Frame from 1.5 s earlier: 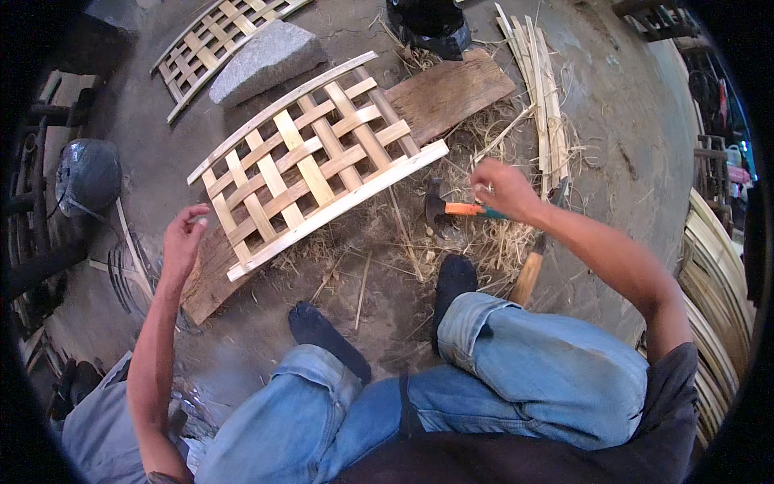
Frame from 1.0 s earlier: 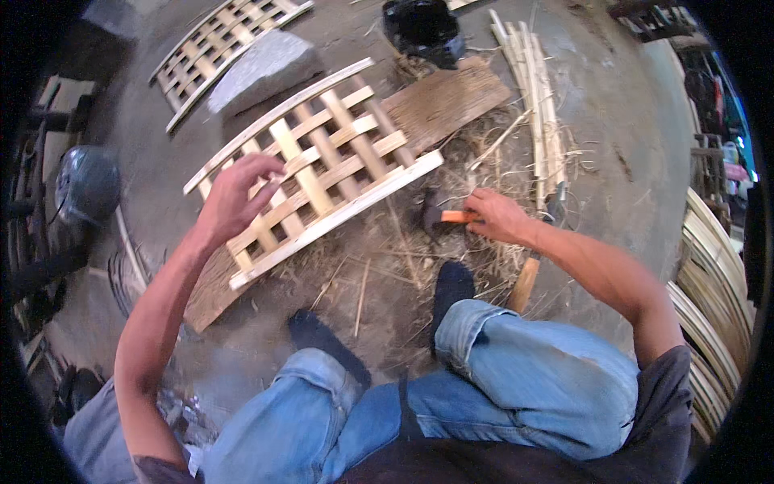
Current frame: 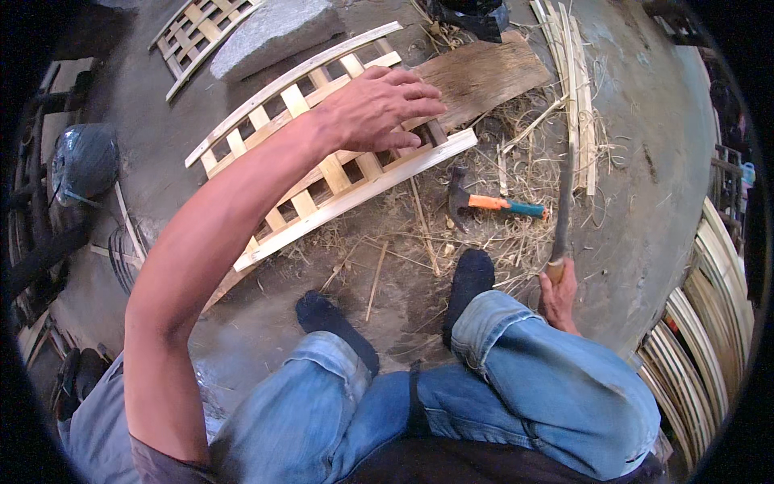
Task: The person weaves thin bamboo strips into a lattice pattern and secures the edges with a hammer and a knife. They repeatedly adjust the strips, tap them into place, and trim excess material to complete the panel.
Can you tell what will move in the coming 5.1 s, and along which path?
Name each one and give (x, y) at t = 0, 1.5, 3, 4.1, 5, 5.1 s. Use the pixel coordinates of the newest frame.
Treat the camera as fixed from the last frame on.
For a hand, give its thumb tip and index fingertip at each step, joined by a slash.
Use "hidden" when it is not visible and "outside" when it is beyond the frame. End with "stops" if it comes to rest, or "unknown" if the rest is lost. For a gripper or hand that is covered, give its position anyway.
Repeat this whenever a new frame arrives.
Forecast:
large knife with wooden handle: (564, 218) (476, 180) (469, 179) (445, 200) (442, 216) (443, 217)
woven bamboo lattice panel: (317, 143) (311, 124) (310, 122) (302, 123) (300, 139) (300, 141)
left hand: (419, 145)/(440, 106) (399, 148)/(399, 85) (398, 150)/(399, 86) (393, 147)/(402, 84) (349, 183)/(332, 109) (350, 182)/(333, 108)
right hand: (542, 275)/(556, 259) (505, 221)/(518, 201) (492, 218)/(507, 211) (457, 240)/(456, 261) (481, 262)/(499, 240) (480, 262)/(498, 239)

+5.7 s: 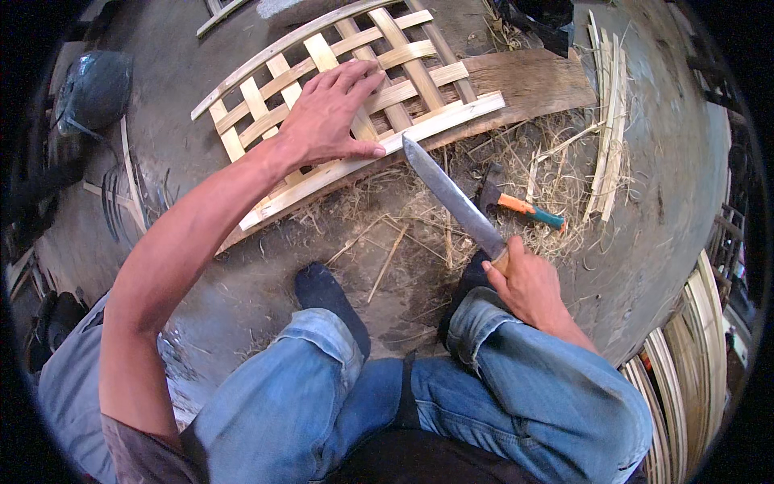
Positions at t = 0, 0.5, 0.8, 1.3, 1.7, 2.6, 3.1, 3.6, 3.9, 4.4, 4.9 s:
large knife with wooden handle: (463, 211) (462, 213) (469, 211) (462, 210) (447, 216) (445, 206) (437, 205) (471, 204) (420, 240) (413, 245) (402, 257)
woven bamboo lattice panel: (340, 99) (342, 99) (341, 98) (340, 98) (341, 99) (341, 99) (341, 98) (327, 108) stops
right hand: (487, 269)/(514, 257) (487, 267)/(515, 257) (497, 266)/(525, 254) (483, 265)/(511, 252) (456, 275)/(477, 261) (456, 263)/(470, 258) (453, 271)/(458, 261) (517, 281)/(533, 235) (452, 304)/(473, 278) (440, 310)/(466, 290) (411, 318)/(440, 303)

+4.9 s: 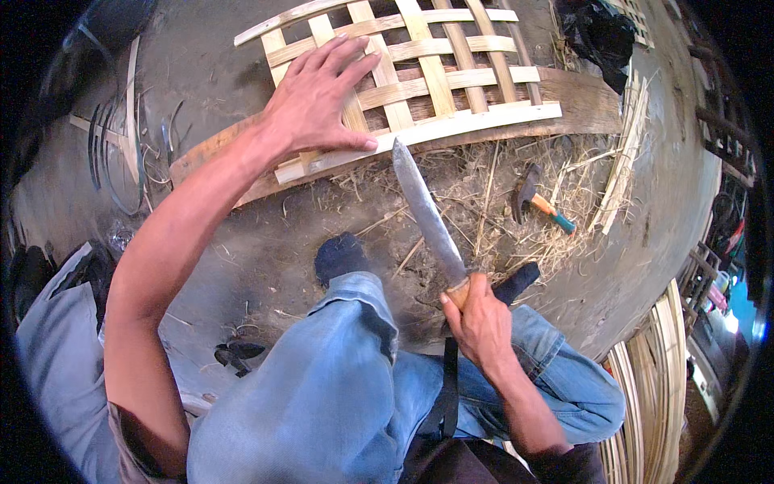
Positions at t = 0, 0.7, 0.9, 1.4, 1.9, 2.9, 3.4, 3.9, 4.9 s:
large knife with wooden handle: (438, 237) (426, 238) (410, 233) (418, 231) (425, 227) (416, 227) (405, 227) (388, 244) (374, 255)
left hand: (365, 142)/(376, 53) (356, 146)/(375, 55) (355, 145)/(374, 55) (353, 144)/(374, 54) (351, 142)/(372, 54) (353, 146)/(373, 54) (306, 128)/(282, 56) (303, 178)/(291, 121) (298, 183)/(292, 145)
right hand: (441, 300)/(469, 288) (423, 300)/(447, 289) (405, 305)/(423, 292) (416, 298)/(429, 288) (426, 286)/(450, 281) (418, 294)/(423, 287) (430, 307)/(450, 265) (422, 313)/(439, 276) (396, 331)/(420, 302)

